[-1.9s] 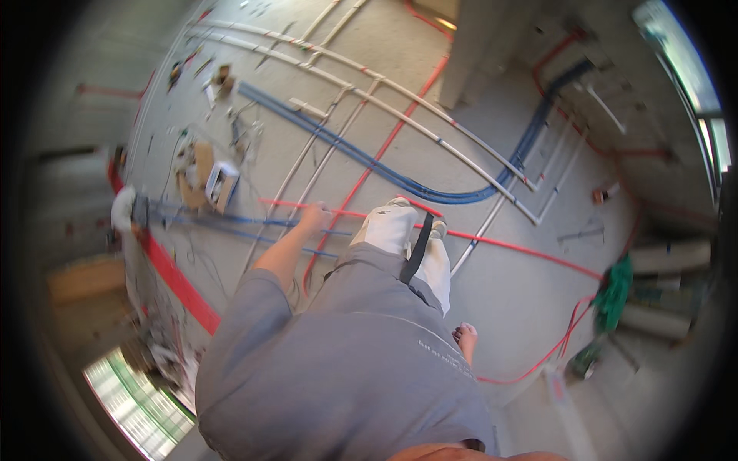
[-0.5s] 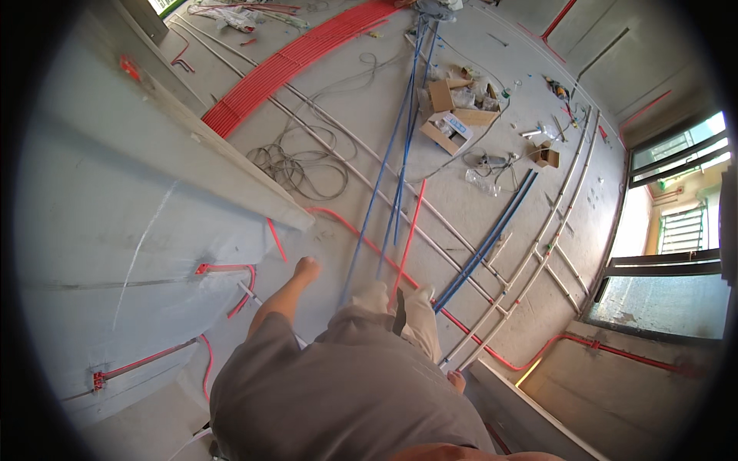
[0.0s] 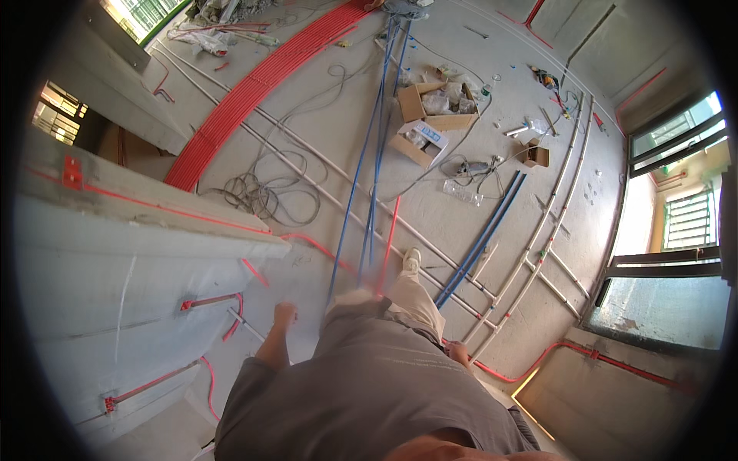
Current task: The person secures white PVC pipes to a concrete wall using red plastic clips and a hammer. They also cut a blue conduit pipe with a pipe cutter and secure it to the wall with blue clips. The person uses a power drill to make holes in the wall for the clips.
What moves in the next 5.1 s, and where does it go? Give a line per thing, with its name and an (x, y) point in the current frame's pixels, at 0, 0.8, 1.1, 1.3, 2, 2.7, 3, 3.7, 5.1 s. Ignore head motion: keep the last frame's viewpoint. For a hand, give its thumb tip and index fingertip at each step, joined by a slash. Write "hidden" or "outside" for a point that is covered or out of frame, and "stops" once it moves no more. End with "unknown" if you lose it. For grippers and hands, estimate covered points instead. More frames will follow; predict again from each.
left hand: (298, 308)/(298, 310) (346, 338)/(345, 339) (359, 348)/(358, 349) (363, 359)/(365, 360) (320, 369)/(320, 366) (362, 360)/(359, 362) (383, 357)/(379, 363) (388, 312)/(379, 315) (422, 333)/(417, 336)
right hand: (448, 344)/(446, 344) (483, 270)/(482, 272) (484, 254)/(483, 256) (481, 253)/(482, 254) (489, 359)/(489, 365) (497, 382)/(496, 386) (494, 385)/(492, 386) (497, 375)/(494, 372) (524, 359)/(521, 358)

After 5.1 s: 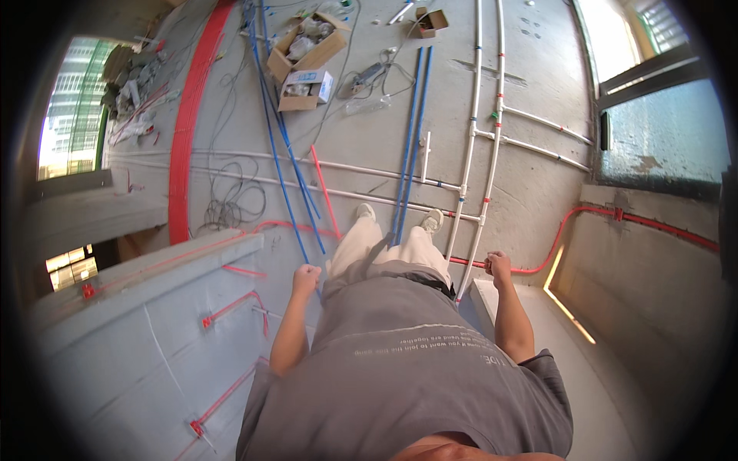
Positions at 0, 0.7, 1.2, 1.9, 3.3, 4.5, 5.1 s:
left hand: (319, 268)/(318, 272) (317, 289)/(318, 291) (252, 231)/(254, 233) (242, 180)/(242, 183) (347, 67)/(346, 65) (298, 55)/(296, 56) (330, 42)/(327, 45)
right hand: (489, 255)/(486, 254) (476, 242)/(474, 242) (427, 261)/(427, 261) (382, 199)/(380, 201) (264, 177)/(260, 176) (340, 219)/(336, 219) (444, 110)/(443, 112)

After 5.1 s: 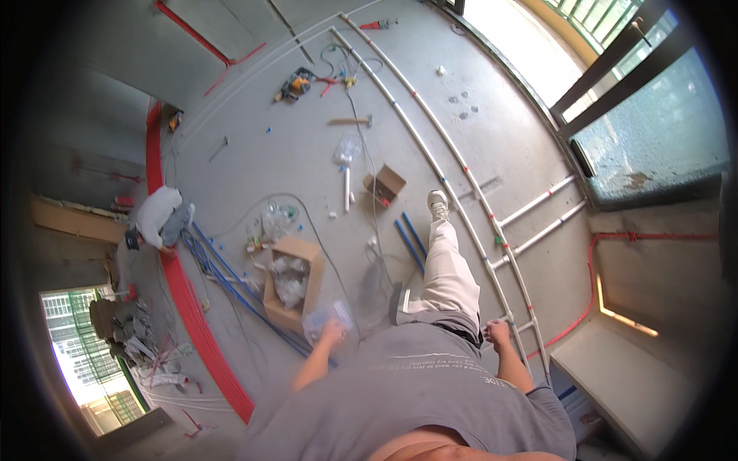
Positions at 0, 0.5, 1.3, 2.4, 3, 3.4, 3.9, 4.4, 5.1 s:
red pipe cutter: (330, 83) (330, 83) (330, 83) (300, 114) (315, 202) (261, 253) (250, 310) (344, 366) (410, 425)
left hand: (345, 324)/(345, 328) (312, 262)/(314, 267) (238, 183)/(240, 185) (264, 90)/(264, 91) (231, 177)/(245, 173) (333, 188)/(335, 182) (364, 225)/(364, 220) (377, 284)/(372, 279) (429, 346)/(424, 342)
right hand: (487, 324)/(487, 324) (467, 169)/(466, 173) (332, 102)/(339, 104) (276, 118)/(283, 120) (244, 182)/(260, 200) (242, 244)/(242, 246) (253, 311)/(248, 304) (347, 380)/(345, 380) (406, 425)/(407, 426)

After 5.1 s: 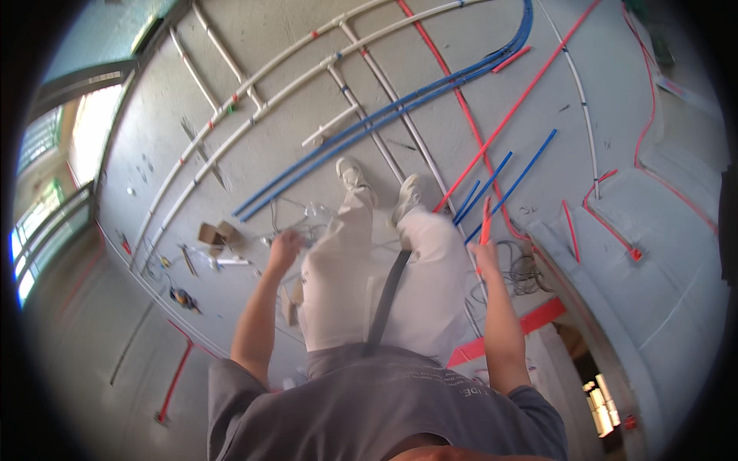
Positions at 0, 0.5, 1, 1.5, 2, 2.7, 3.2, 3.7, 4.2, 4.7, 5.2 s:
red pipe cutter: (485, 225) (455, 161) (439, 188) (427, 161) (425, 148) (418, 144) (414, 137) (412, 137) (413, 137) (408, 150) (404, 188)
length of blue conduit pipe: (302, 175) (302, 175) (302, 175) (325, 163) (324, 168) (322, 171) (321, 171) (321, 168) (324, 170) (313, 187) (269, 272)
left hand: (301, 239)/(300, 242) (335, 181)/(336, 179) (371, 172)/(373, 168) (373, 133)/(370, 127) (368, 134)/(367, 131) (367, 136)/(369, 132) (366, 137)/(369, 132) (367, 135)/(369, 132) (368, 136)/(370, 136) (355, 160)/(355, 161) (338, 225)/(334, 220)
right hand: (470, 246)/(478, 239) (436, 172)/(441, 167) (418, 189)/(425, 187) (417, 164)/(423, 162) (413, 151)/(417, 152) (407, 147)/(412, 146) (402, 141)/(408, 140) (403, 142)/(409, 141) (401, 138)/(413, 142) (398, 151)/(403, 154) (385, 211)/(389, 199)

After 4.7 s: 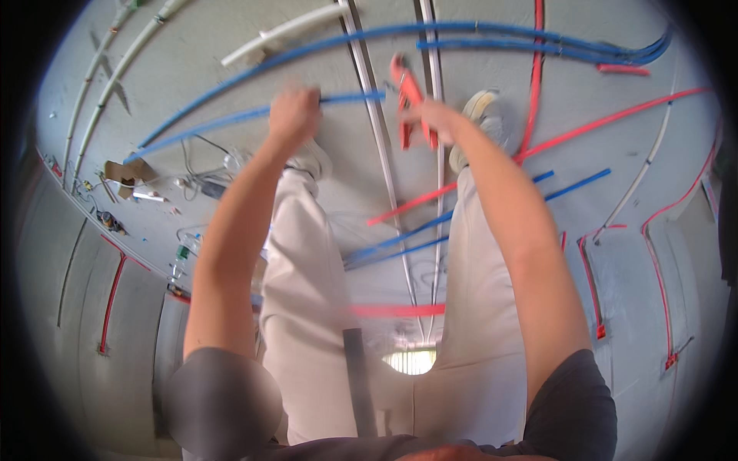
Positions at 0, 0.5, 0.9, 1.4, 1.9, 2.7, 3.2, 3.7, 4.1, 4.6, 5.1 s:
red pipe cutter: (409, 95) (316, 321) hidden hidden hidden (66, 279) (67, 256) (78, 203) (80, 194) stops
length of blue conduit pipe: (248, 116) (133, 331) (116, 362) (74, 374) (127, 375) (114, 336) (80, 290) (81, 226) (83, 211) stops
left hand: (310, 107)/(312, 106) (233, 331)/(225, 321) (113, 390)/(111, 392) (66, 384)/(65, 378) (100, 352)/(105, 345) (88, 309)/(92, 308) (66, 270)/(66, 265) (74, 207)/(74, 203) (78, 197)/(76, 192) stops
right hand: (396, 114)/(404, 122) (329, 352)/(342, 332) outside unknown

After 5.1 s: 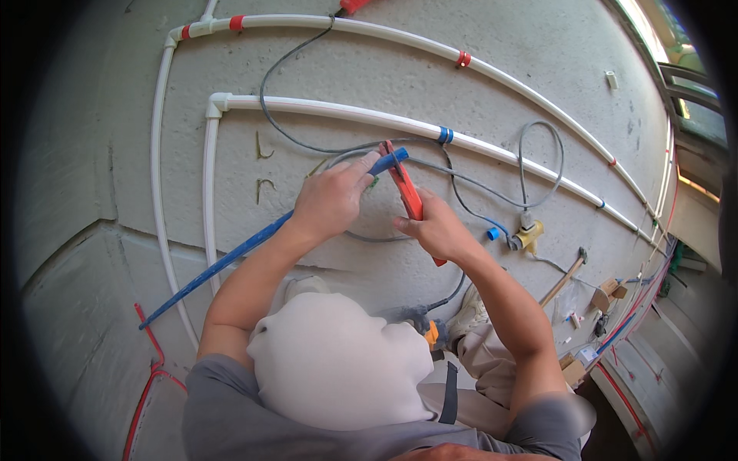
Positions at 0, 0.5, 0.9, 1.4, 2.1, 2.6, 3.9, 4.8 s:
red pipe cutter: (406, 188) (401, 186) (389, 181) (391, 209) (402, 204) (402, 200) (482, 262) (466, 234)
length of blue conduit pipe: (263, 236) (268, 229) (267, 246) (267, 288) (272, 262) (274, 253) (398, 252) (398, 252)
small blue conduit offcut: (401, 154) (396, 155) hidden hidden (558, 160) stops
small blue conduit offcut: hidden hidden hidden hidden (397, 176) (398, 171) hidden (460, 189)
left hand: (364, 180)/(372, 157) (362, 178)/(370, 155) (356, 169)/(365, 151) (378, 199)/(381, 185) (381, 187)/(377, 185) (382, 183)/(378, 182) (498, 189)/(501, 180) (449, 195)/(486, 171)
right hand: (398, 223)/(402, 189) (396, 220)/(402, 187) (389, 212)/(394, 195) (382, 229)/(394, 239) (392, 231)/(406, 221) (392, 227)/(401, 218) (468, 285)/(476, 290) (453, 262)/(463, 263)

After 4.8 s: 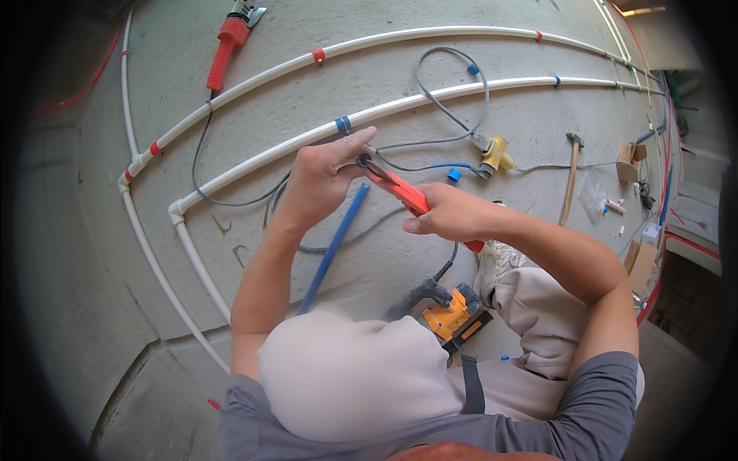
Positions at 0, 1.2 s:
red pipe cutter: (404, 192) (347, 111)
left hand: (361, 170)/(374, 128) (343, 172)/(344, 142)
right hand: (405, 225)/(421, 220) (351, 153)/(362, 141)

